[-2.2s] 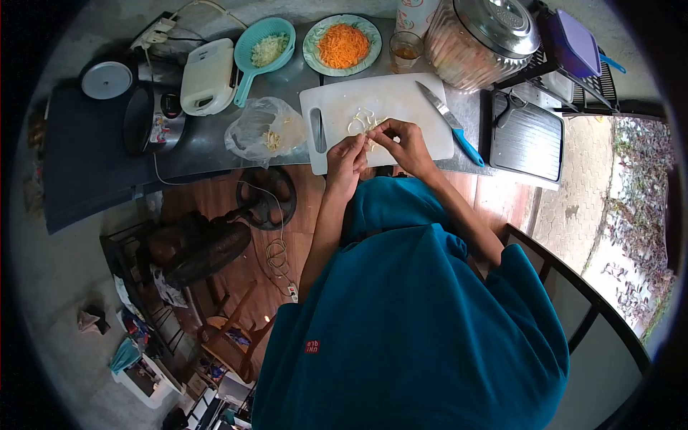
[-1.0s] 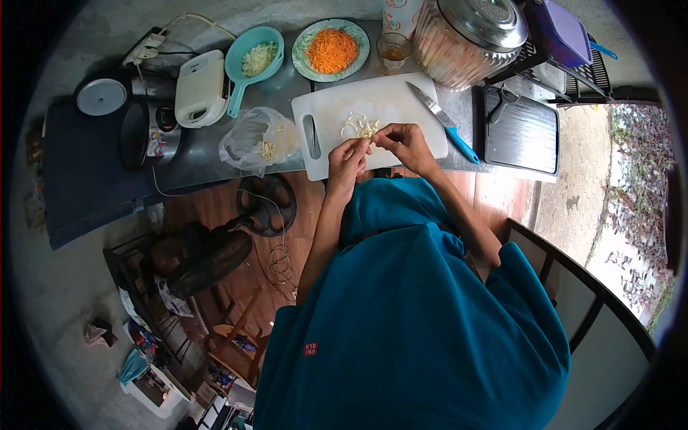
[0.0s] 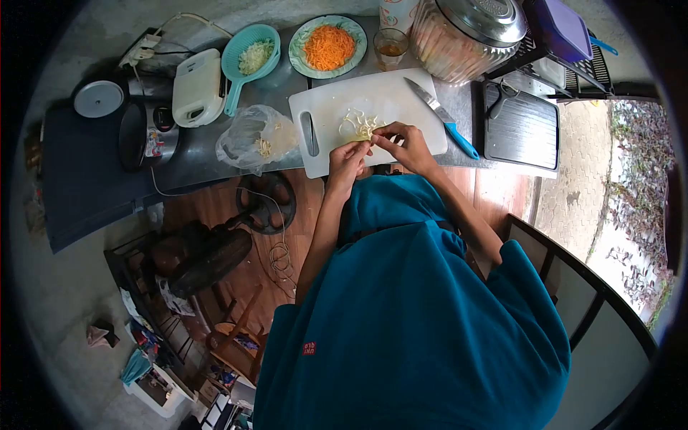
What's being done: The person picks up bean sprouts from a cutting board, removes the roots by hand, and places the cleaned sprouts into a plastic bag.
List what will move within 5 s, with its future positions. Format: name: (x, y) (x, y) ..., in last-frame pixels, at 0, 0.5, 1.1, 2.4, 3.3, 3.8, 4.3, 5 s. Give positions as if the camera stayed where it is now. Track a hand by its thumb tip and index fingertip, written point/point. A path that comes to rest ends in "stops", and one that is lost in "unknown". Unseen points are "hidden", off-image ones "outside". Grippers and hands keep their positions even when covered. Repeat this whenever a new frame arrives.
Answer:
small handful of bean sprouts: (363, 147) (358, 148) hidden (353, 154) (349, 138) (353, 136) (352, 139) (361, 145)
left hand: (366, 143)/(372, 146) (361, 143)/(365, 146) (368, 131)/(363, 125) (333, 122)/(365, 124) (341, 126)/(348, 130) (348, 126)/(358, 127) (340, 118)/(351, 117) (362, 125)/(369, 125)
right hand: (377, 138)/(378, 134) (418, 124)/(421, 118) (420, 126)/(422, 123) (359, 149)/(358, 146) (361, 133)/(361, 126) (365, 126)/(367, 121) (379, 131)/(382, 128) (409, 126)/(411, 121)

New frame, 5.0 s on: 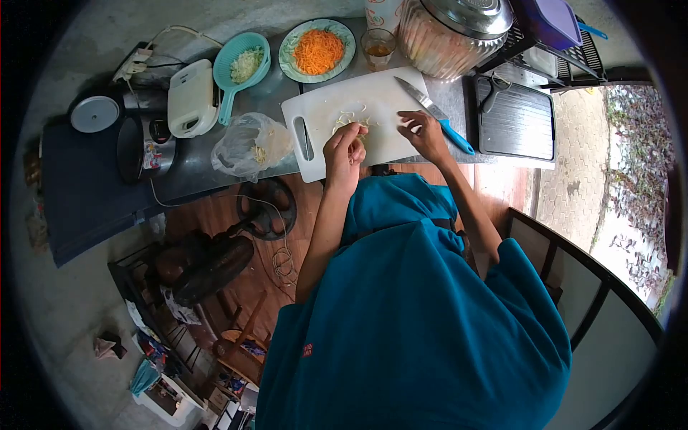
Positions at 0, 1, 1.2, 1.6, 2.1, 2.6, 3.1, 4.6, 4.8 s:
small handful of bean sprouts: (353, 147) hidden hidden hidden (314, 162) (329, 157) (330, 154) (341, 135) (338, 138)
left hand: (352, 127)/(359, 127) (360, 137)/(362, 142) (356, 137)/(355, 139) (345, 128)/(345, 128) (300, 139)/(318, 133) (302, 130)/(323, 120) (316, 129)/(322, 112) (314, 117)/(332, 116) (316, 117)/(335, 116)
right hand: (401, 125)/(402, 120) (401, 151)/(401, 149) (415, 136)/(415, 134) (410, 126)/(412, 124) (370, 123)/(371, 122) (376, 120)/(375, 116) (415, 126)/(416, 118) (356, 132)/(353, 122) (350, 141)/(345, 131)

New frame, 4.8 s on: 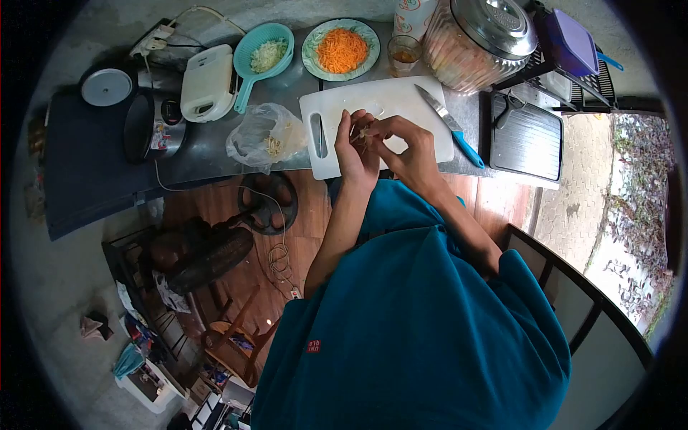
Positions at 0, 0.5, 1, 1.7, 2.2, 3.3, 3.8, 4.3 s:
small handful of bean sprouts: (362, 138) (356, 140) (353, 148) (346, 149) (349, 150) (356, 146) (371, 150) (363, 149)
left hand: (342, 114)/(361, 116) (331, 112)/(350, 122) (370, 130)/(381, 133) (358, 126)/(370, 124) (367, 129)/(374, 133) (341, 118)/(375, 117) (358, 117)/(394, 119) (364, 131)/(370, 137)
right hand: (375, 142)/(372, 131) (382, 146)/(379, 140) (385, 128)/(379, 115) (376, 141)/(376, 138) (382, 131)/(379, 137) (420, 126)/(423, 125) (382, 140)/(381, 132) (385, 127)/(387, 122)

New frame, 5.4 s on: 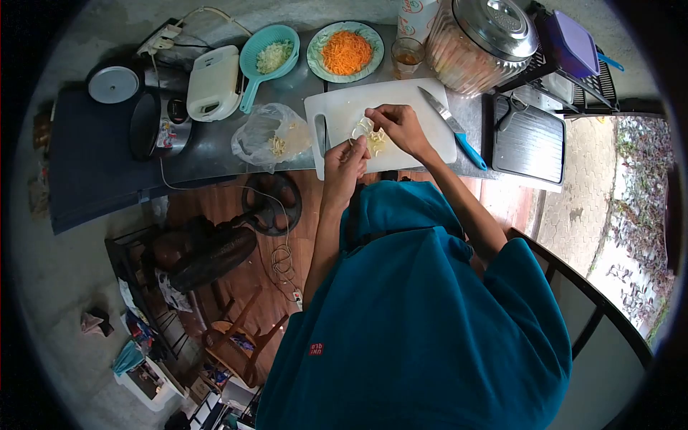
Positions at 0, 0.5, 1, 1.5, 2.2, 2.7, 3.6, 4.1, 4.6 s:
left hand: (357, 137)/(365, 156) (390, 150)/(387, 168) (377, 128)/(373, 145) (342, 117)/(378, 112) (368, 117)/(379, 98) (362, 121)/(376, 106) (350, 117)/(369, 117) (340, 108)/(368, 92) (344, 133)/(355, 137)
right hand: (372, 117)/(374, 121) (405, 118)/(410, 123) (429, 136)/(429, 133) (429, 134)/(432, 131) (387, 137)/(385, 124) (402, 116)/(406, 113) (428, 137)/(429, 137) (400, 129)/(381, 133) (395, 145)/(399, 145)

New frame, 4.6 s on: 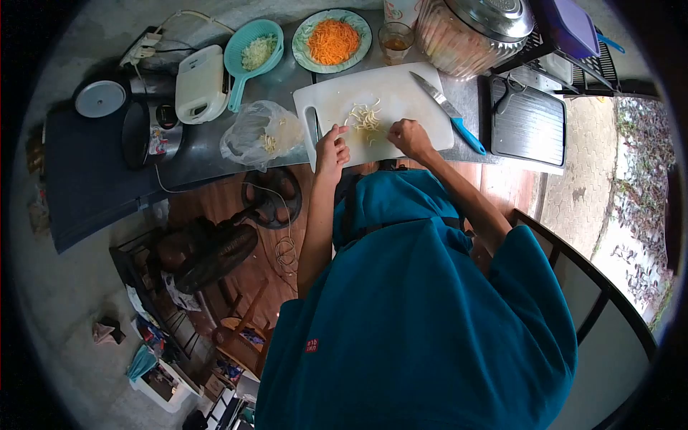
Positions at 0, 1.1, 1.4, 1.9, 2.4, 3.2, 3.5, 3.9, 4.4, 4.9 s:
left hand: (335, 125)/(347, 128) (366, 121)/(369, 128) (361, 121)/(367, 124) (366, 130)/(368, 135) (360, 117)/(357, 120) (325, 105)/(361, 86) (327, 101)/(365, 81) (326, 102)/(364, 81) (337, 102)/(375, 87) (371, 115)/(374, 110)
right hand: (389, 133)/(393, 133) (374, 126)/(376, 120) (371, 127)/(374, 123) (387, 138)/(390, 137) (422, 123)/(425, 124) (414, 119)/(420, 113) (376, 135)/(377, 125) (378, 136)/(376, 120) (379, 142)/(370, 129) (435, 117)/(436, 112)

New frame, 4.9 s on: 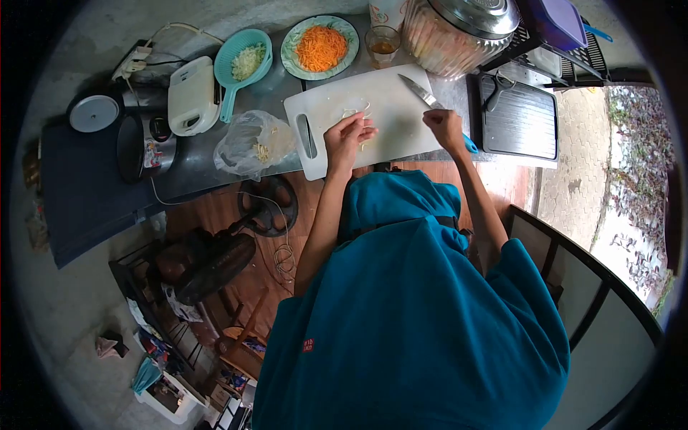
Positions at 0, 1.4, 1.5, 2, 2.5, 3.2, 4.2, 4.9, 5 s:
clear plastic bag of bean sprouts: (255, 144) (255, 144) (255, 144) (247, 148) (208, 159) (194, 153) stops
handful of bean sprouts: hidden hidden hidden hidden (221, 152) (209, 150) (204, 154) (210, 150) (217, 150)
left hand: (361, 120)/(364, 115) (421, 144)/(417, 144) (399, 152)/(387, 150) (225, 165)/(218, 166) (195, 173)/(196, 177) (204, 183)/(218, 170) (191, 145)/(195, 142) (201, 136)/(208, 136) (204, 133)/(211, 131)
right hand: (426, 118)/(426, 114) (427, 119)/(432, 103) (398, 102)/(404, 101) (258, 148)/(256, 147) (220, 150)/(221, 148) (215, 151)/(216, 142) (195, 176)/(187, 160) (187, 161)/(184, 147) (190, 155)/(188, 139)

